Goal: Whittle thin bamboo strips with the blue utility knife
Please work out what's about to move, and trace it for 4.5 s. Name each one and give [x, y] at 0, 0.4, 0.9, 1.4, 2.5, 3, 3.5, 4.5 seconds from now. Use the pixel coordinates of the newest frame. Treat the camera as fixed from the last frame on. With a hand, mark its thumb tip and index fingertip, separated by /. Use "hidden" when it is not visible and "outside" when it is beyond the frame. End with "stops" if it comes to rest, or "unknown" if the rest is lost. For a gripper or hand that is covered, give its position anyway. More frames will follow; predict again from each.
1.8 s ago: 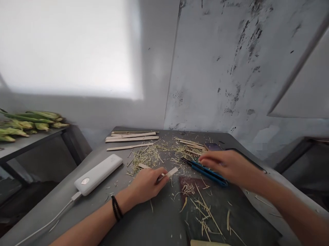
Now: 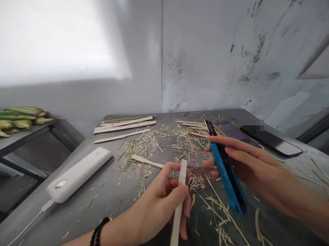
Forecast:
blue utility knife: [225, 171] [234, 178] [253, 161] [252, 185] [262, 157] [266, 157] [266, 157] [279, 184]
pale flat bamboo strip: [178, 208] [177, 205] [179, 206] [178, 189] [190, 191] [191, 189] [191, 190] [201, 212]
left hand: [193, 182]/[188, 178] [189, 175]/[187, 177] [190, 179]/[186, 184] [187, 179]/[189, 184] [199, 190]/[193, 200] [198, 188]/[193, 201] [199, 189]/[193, 201] [203, 217]/[207, 224]
right hand: [224, 146]/[209, 140] [220, 157]/[211, 139] [226, 157]/[209, 155] [212, 167]/[208, 158] [226, 157]/[225, 169] [224, 160]/[224, 172] [223, 160]/[224, 172] [223, 202]/[225, 207]

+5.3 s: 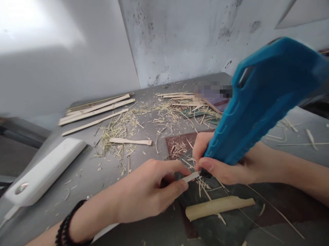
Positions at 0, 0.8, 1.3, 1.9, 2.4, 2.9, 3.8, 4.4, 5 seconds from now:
blue utility knife: [247, 113] [237, 111] [244, 102] [239, 96] [242, 97] [270, 81] [215, 140] [197, 126] [210, 125]
pale flat bamboo strip: [186, 180] [185, 179] [181, 173] [171, 175] [168, 175] [178, 181] [143, 191] [144, 187] [147, 191]
left hand: [189, 182]/[192, 188] [190, 181]/[191, 189] [187, 175]/[187, 189] [189, 166]/[192, 178] [188, 166]/[191, 176] [190, 173]/[194, 188] [166, 147]/[175, 148] [162, 148]/[164, 151] [170, 150]/[174, 161]
right hand: [197, 163]/[226, 169] [194, 155]/[221, 163] [195, 142]/[210, 153] [202, 117]/[204, 133] [205, 115]/[205, 131] [225, 86]/[222, 98] [193, 127]/[185, 100] [195, 126]/[184, 102] [205, 102]/[192, 102]

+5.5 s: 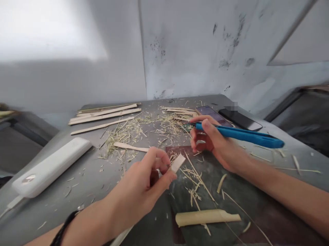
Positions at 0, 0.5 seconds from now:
blue utility knife: [234, 134] [226, 143]
pale flat bamboo strip: [159, 184] [173, 196]
left hand: [173, 170]/[169, 169] [184, 211]/[188, 189]
right hand: [202, 121]/[194, 123] [187, 134]/[186, 123]

